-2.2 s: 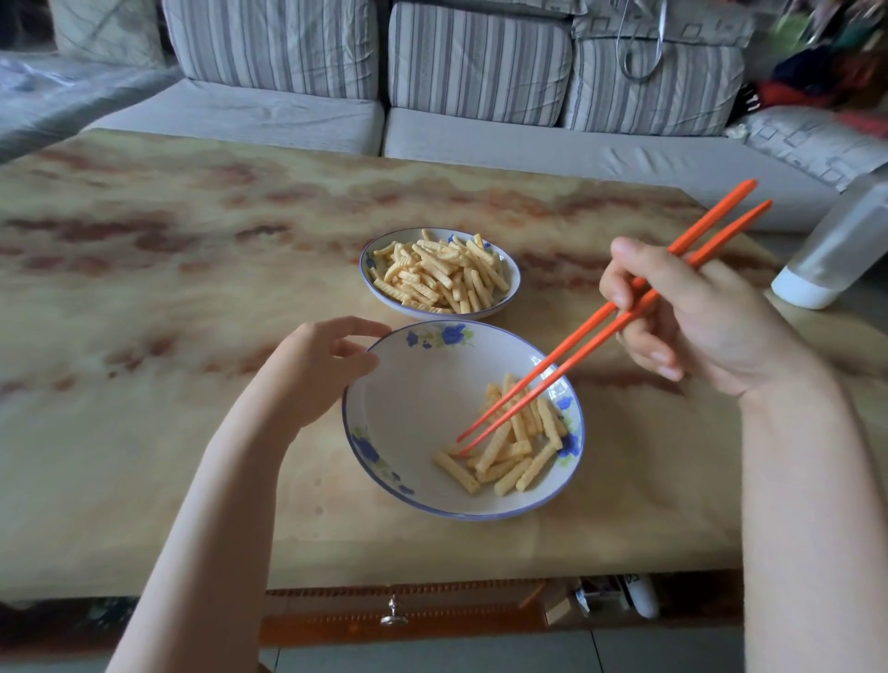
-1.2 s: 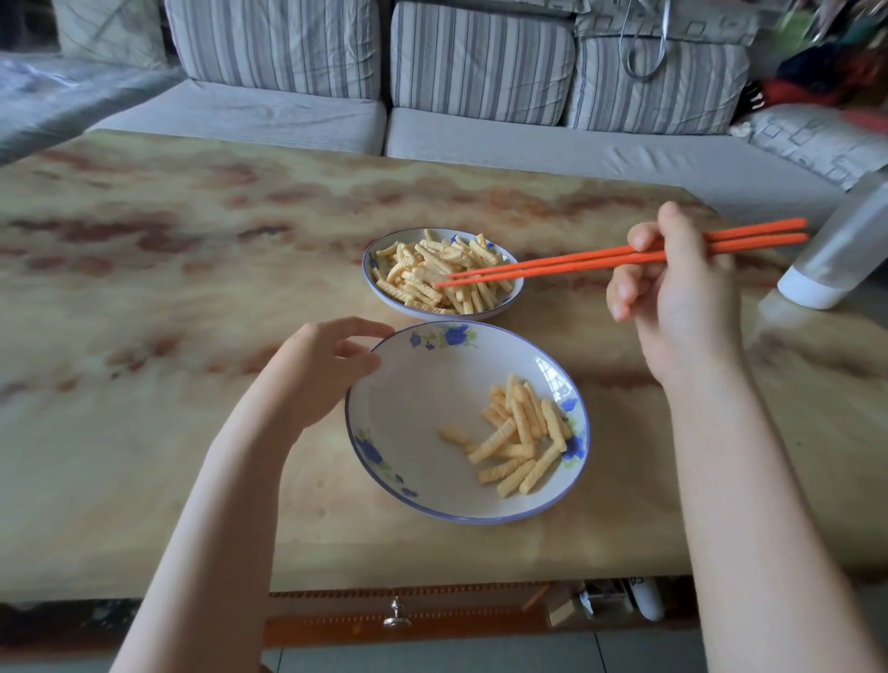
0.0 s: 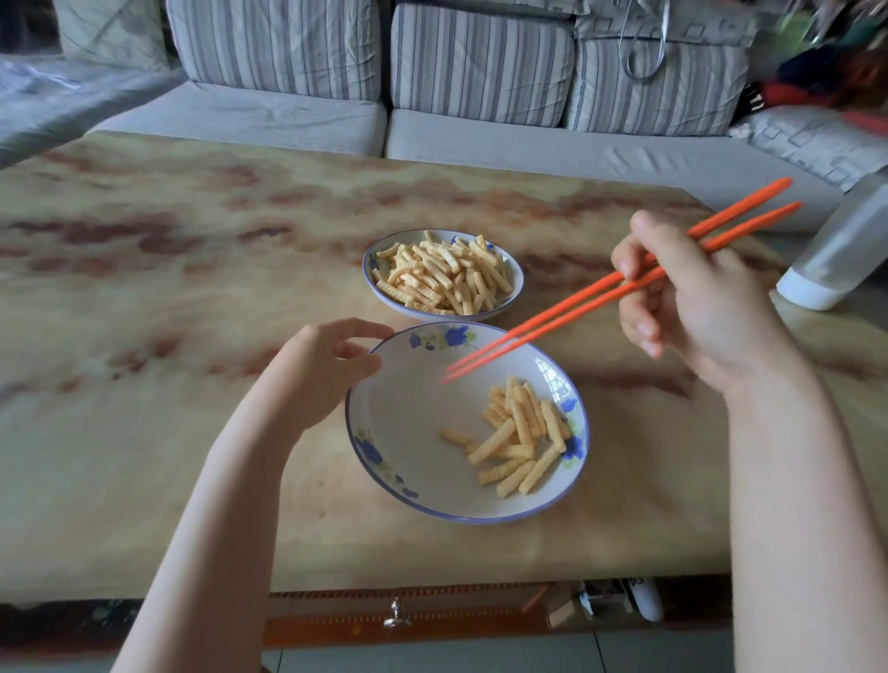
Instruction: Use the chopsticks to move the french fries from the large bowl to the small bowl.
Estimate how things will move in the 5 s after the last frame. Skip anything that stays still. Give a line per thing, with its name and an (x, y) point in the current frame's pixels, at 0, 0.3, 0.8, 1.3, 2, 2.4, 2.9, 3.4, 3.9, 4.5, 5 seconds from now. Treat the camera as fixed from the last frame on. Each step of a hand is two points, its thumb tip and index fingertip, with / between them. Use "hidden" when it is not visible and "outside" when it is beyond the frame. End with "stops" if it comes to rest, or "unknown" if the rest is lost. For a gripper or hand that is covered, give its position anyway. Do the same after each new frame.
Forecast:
orange chopsticks: (623, 283) (620, 313) (608, 309) (582, 258) (612, 251) (637, 322) (620, 309) (605, 262) (601, 258) (638, 315) (622, 293)
french fry: (458, 438) (458, 438) (453, 419) (438, 273) hidden hidden hidden hidden hidden hidden hidden
french fry: (491, 441) (491, 441) (491, 441) (491, 441) (491, 441) (491, 441) (468, 398) (448, 266) hidden hidden hidden
french fry: (511, 451) (511, 451) (511, 451) (511, 451) (511, 451) (511, 451) (511, 451) (511, 451) (511, 451) (511, 451) (456, 383)
right hand: (634, 215)/(628, 275) (630, 238)/(629, 306) (614, 239)/(619, 300) (608, 217)/(577, 258) (636, 201)/(612, 245) (652, 244)/(656, 293) (640, 241)/(648, 286) (638, 231)/(612, 258) (633, 224)/(599, 257) (645, 244)/(643, 307) (642, 222)/(642, 279)

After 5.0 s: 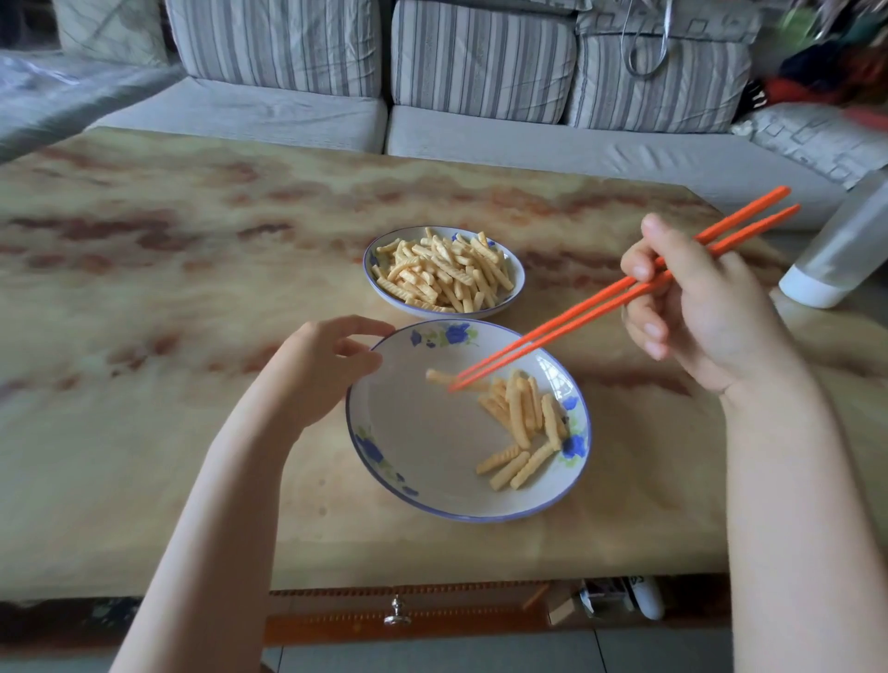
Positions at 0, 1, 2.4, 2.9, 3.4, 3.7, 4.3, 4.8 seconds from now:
orange chopsticks: (624, 290) (647, 255) (607, 260) (597, 254) (656, 292) (670, 306) (641, 275) (616, 254)
french fry: (457, 380) (456, 274) hidden hidden hidden hidden hidden hidden
french fry: (497, 413) (497, 413) (454, 268) hidden hidden hidden hidden hidden
french fry: hidden hidden (510, 427) (510, 427) (510, 427) (510, 428) (459, 345) (470, 253)
right hand: (645, 218)/(644, 276) (679, 209)/(653, 248) (644, 226)/(613, 258) (627, 217)/(597, 253) (661, 222)/(663, 284) (667, 240)/(672, 301) (674, 209)/(673, 255) (652, 224)/(620, 255)

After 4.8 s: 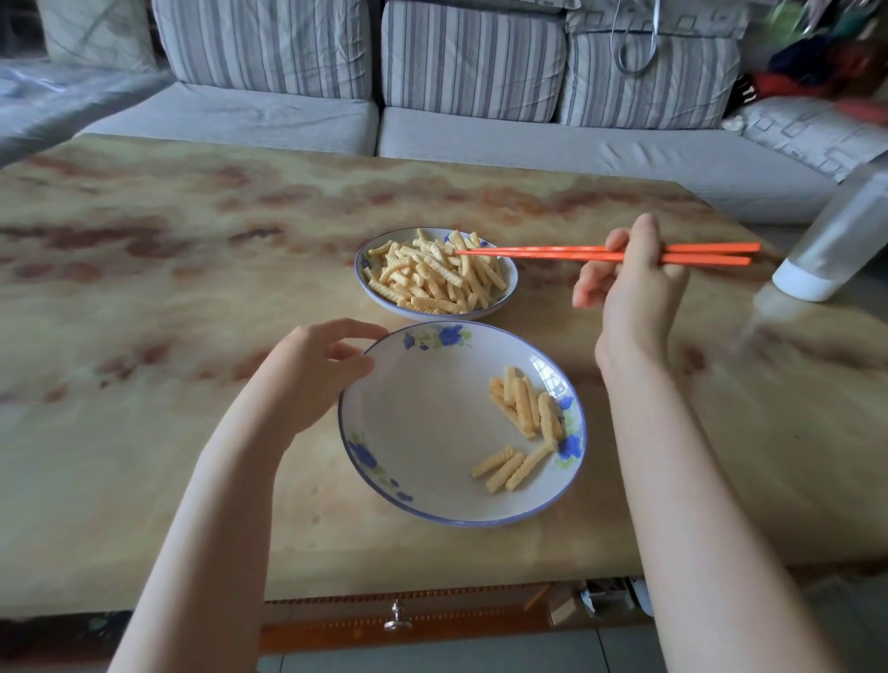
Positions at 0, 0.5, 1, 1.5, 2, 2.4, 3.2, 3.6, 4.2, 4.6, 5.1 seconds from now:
orange chopsticks: (608, 253) (637, 245) (683, 284) (658, 285) (637, 251) (597, 261) (656, 273) (629, 281) (612, 256) (598, 257) (663, 274)
french fry: (511, 415) (511, 415) (511, 415) (493, 396) (466, 267) (468, 300) (468, 300) (468, 300) (468, 300) (468, 300) hidden
french fry: (497, 389) (497, 389) (497, 389) (497, 389) (497, 389) (497, 389) (497, 389) (475, 373) (456, 271) hidden hidden
right hand: (643, 222)/(612, 253) (672, 201)/(649, 236) (678, 212)/(676, 278) (658, 210)/(656, 281) (671, 212)/(644, 245) (627, 228)/(594, 261) (657, 212)/(650, 271) (637, 215)/(625, 275) (644, 218)/(613, 252) (628, 217)/(599, 253) (665, 215)/(653, 270)

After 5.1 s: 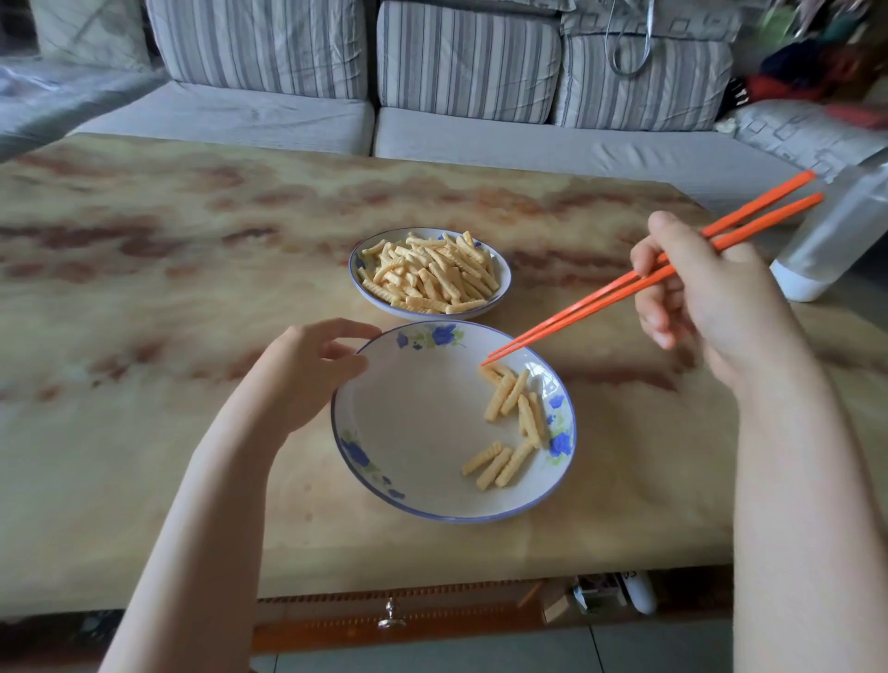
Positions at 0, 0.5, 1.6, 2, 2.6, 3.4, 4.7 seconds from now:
orange chopsticks: (652, 273) (667, 277) (565, 251) (588, 244) (660, 276) (645, 243) (648, 292)
french fry: (502, 369) (498, 378) (443, 252) hidden hidden hidden hidden
french fry: (493, 376) (493, 376) (493, 376) (493, 376) (493, 376) (464, 254) hidden
right hand: (654, 215)/(643, 270) (660, 220)/(650, 277) (593, 216)/(562, 252) (613, 210)/(583, 246) (659, 218)/(652, 274) (679, 202)/(650, 235) (638, 230)/(645, 291)

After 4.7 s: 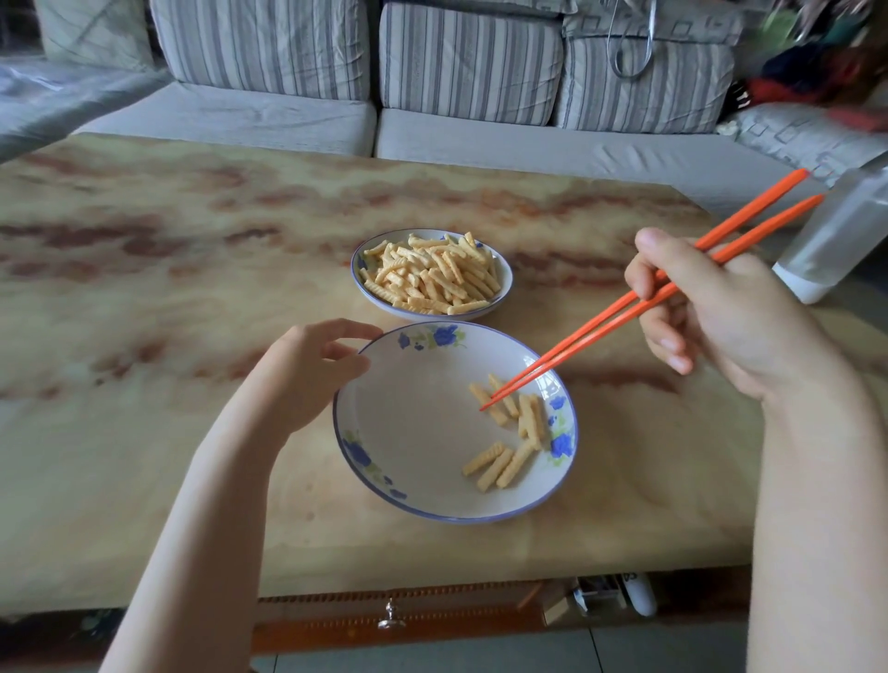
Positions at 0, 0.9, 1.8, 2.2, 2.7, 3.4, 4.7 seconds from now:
orange chopsticks: (649, 294) (644, 256) (661, 274) (656, 293) (639, 262) (606, 261) (595, 314)
french fry: (488, 404) (475, 269) hidden hidden hidden hidden hidden
french fry: (504, 395) (504, 395) (504, 395) (504, 396) (468, 304) (476, 283) hidden
french fry: (483, 458) (483, 458) (483, 458) (483, 458) (483, 458) (483, 458) (452, 398)
right hand: (640, 233)/(646, 293) (679, 217)/(655, 247) (662, 212)/(651, 271) (654, 225)/(650, 287) (671, 208)/(652, 249) (635, 218)/(604, 260) (621, 239)/(626, 286)

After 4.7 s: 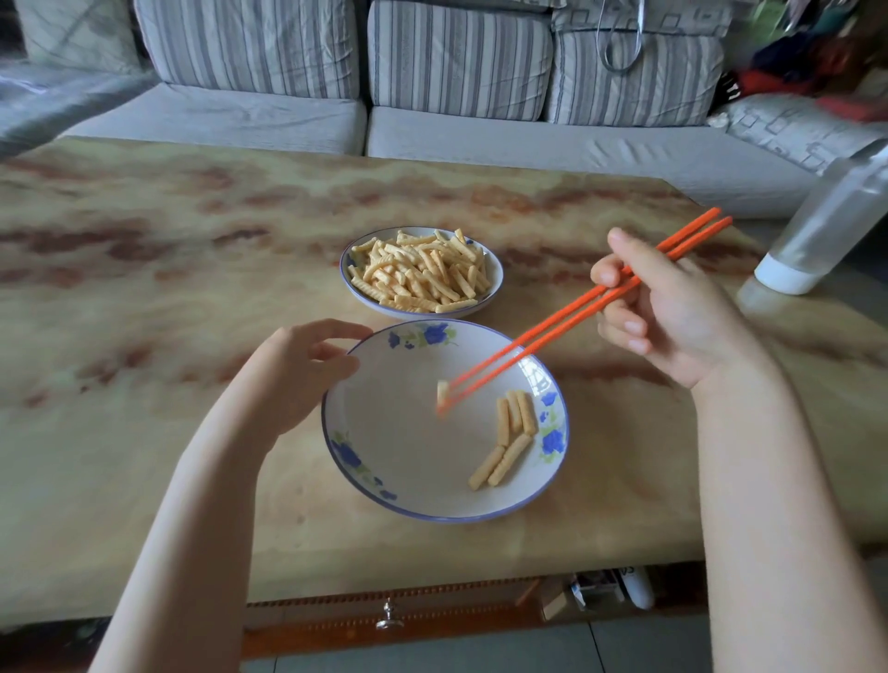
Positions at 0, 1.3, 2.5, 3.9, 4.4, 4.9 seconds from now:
orange chopsticks: (584, 308) (582, 299) (586, 264) (609, 342) (599, 272) (585, 269)
french fry: (486, 468) (486, 468) (429, 280) hidden hidden hidden
french fry: (509, 459) (509, 459) (509, 459) (504, 451) (447, 304) (448, 275)
right hand: (608, 232)/(614, 280) (607, 229)/(604, 278) (625, 226)/(613, 255) (616, 268)/(631, 311) (634, 228)/(633, 255) (619, 241)/(591, 264)

